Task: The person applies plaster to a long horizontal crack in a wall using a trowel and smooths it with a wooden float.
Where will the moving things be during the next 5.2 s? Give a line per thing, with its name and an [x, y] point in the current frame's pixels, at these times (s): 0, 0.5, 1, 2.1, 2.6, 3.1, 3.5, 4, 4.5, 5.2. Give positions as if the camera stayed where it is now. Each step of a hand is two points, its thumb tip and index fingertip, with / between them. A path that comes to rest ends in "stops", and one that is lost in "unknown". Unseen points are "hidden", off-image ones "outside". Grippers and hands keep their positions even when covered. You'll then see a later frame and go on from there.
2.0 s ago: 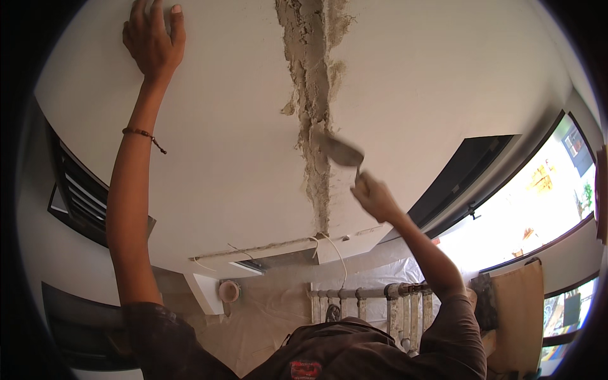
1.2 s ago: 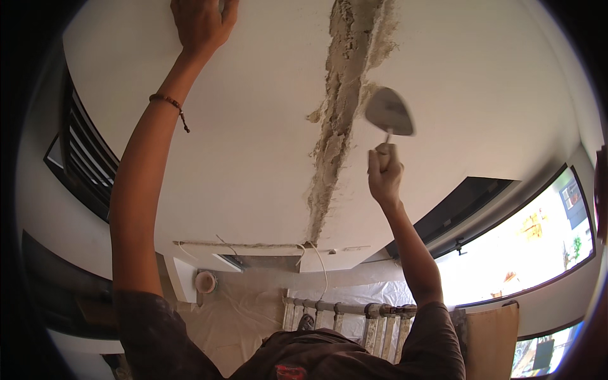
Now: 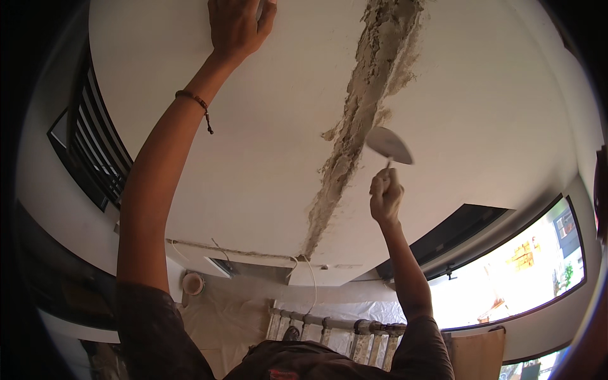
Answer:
metal trowel with wooden handle: [389, 148] [351, 159] [322, 202] [292, 142] [287, 177] [278, 155] [284, 151] [286, 158] [286, 286] [308, 265]
left hand: outside outside outside [271, 2]/outside [268, 2]/outside [270, 3]/outside [269, 2]/outside [268, 2]/outside [271, 12]/outside [304, 262]/[299, 251]
right hand: [361, 180]/[371, 183] [354, 186]/[359, 187] [338, 220]/[344, 217] [282, 164]/[270, 174] [272, 187]/[260, 194] [265, 179]/[253, 186] [267, 181]/[254, 189] [271, 189]/[257, 198] [280, 292]/[275, 298] [305, 293]/[301, 287]

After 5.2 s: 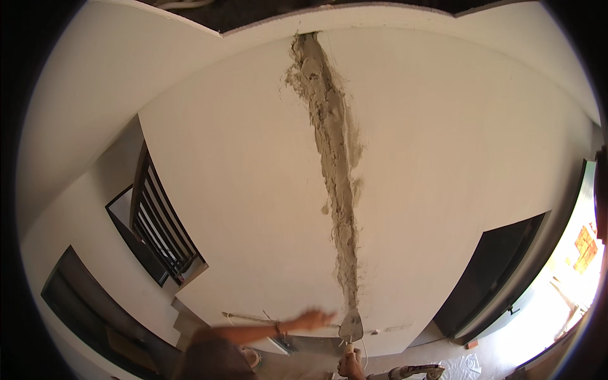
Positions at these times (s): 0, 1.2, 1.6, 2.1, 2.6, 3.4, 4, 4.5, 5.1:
metal trowel with wooden handle: [351, 328] [288, 134] [268, 78] [302, 125] [312, 170] [308, 156] [318, 194] [307, 137] [309, 157]
left hand: [336, 317]/[334, 311] [301, 180]/[314, 179] [270, 111]/[262, 114] [283, 150]/[274, 146] [291, 185]/[283, 174] [296, 191]/[287, 179] [307, 227]/[297, 216] [303, 176]/[290, 173] [304, 192]/[292, 188]
right hand: [348, 352]/[346, 348] [349, 264]/[352, 246] [422, 315]/[424, 315] [439, 344]/[440, 349] [444, 341]/[435, 351] stops

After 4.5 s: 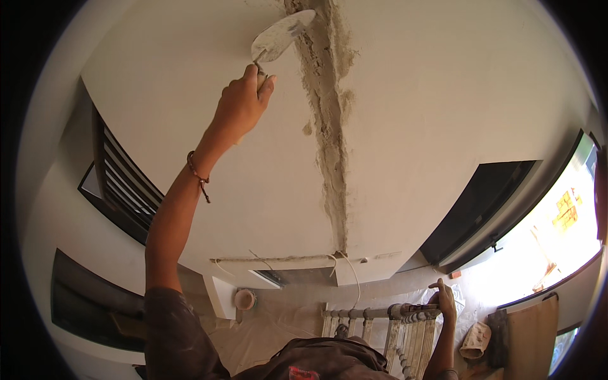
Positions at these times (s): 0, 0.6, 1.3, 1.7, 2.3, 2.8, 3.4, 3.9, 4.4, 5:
metal trowel with wooden handle: [277, 39] [280, 64] [283, 124] [309, 224] [311, 240] [298, 294] [310, 275] [317, 216] [359, 85] [380, 95]
left hand: [275, 87]/[257, 86] [276, 107]/[261, 104] [287, 163]/[273, 165] [303, 242]/[295, 236] [310, 255]/[301, 247] [304, 307]/[306, 316] [320, 285]/[333, 284] [339, 239]/[347, 230] [298, 142]/[299, 136] [244, 26]/[210, 12]
right hand: [442, 280]/[431, 289] [442, 280]/[431, 289] [442, 279]/[431, 288] [444, 278]/[431, 288] [445, 279]/[431, 290] [445, 281]/[437, 284] [402, 291]/[406, 282] [353, 253]/[355, 237] [400, 146]/[406, 143] [424, 140]/[431, 139]

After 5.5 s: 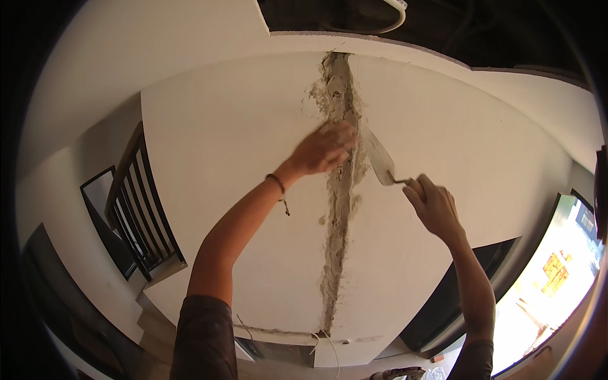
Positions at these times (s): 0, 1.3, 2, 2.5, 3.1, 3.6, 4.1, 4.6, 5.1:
metal trowel with wooden handle: [380, 160] [322, 111] [311, 96] [317, 125] [318, 109] [318, 113] [310, 90] [316, 94] [318, 77]
left hand: [345, 153]/[356, 137] [315, 114]/[321, 129] [301, 98]/[306, 112] [307, 128]/[314, 143] [310, 111]/[314, 123] [308, 115]/[314, 130] [306, 93]/[309, 104] [309, 95]/[311, 110] [311, 78]/[314, 95]
right hand: [408, 188]/[421, 195] [350, 125]/[360, 121] [337, 112]/[348, 111] [344, 144]/[353, 144] [345, 123]/[355, 121] [344, 126]/[355, 128] [342, 104]/[351, 106] [343, 109]/[352, 111] [343, 87]/[357, 87]

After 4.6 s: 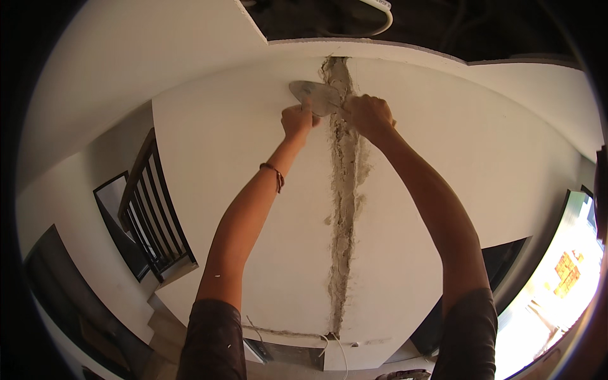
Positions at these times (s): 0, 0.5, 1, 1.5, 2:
metal trowel with wooden handle: [318, 98] [319, 81] [353, 185] [353, 306] [379, 223]
left hand: [311, 99]/[314, 113] [313, 83]/[316, 98] [316, 154]/[305, 164] [362, 132]/[359, 103] [275, 97]/[269, 76]
right hand: [345, 111]/[354, 113] [344, 90]/[357, 89] [376, 184]/[394, 179] [385, 303]/[392, 297] [407, 262]/[410, 245]

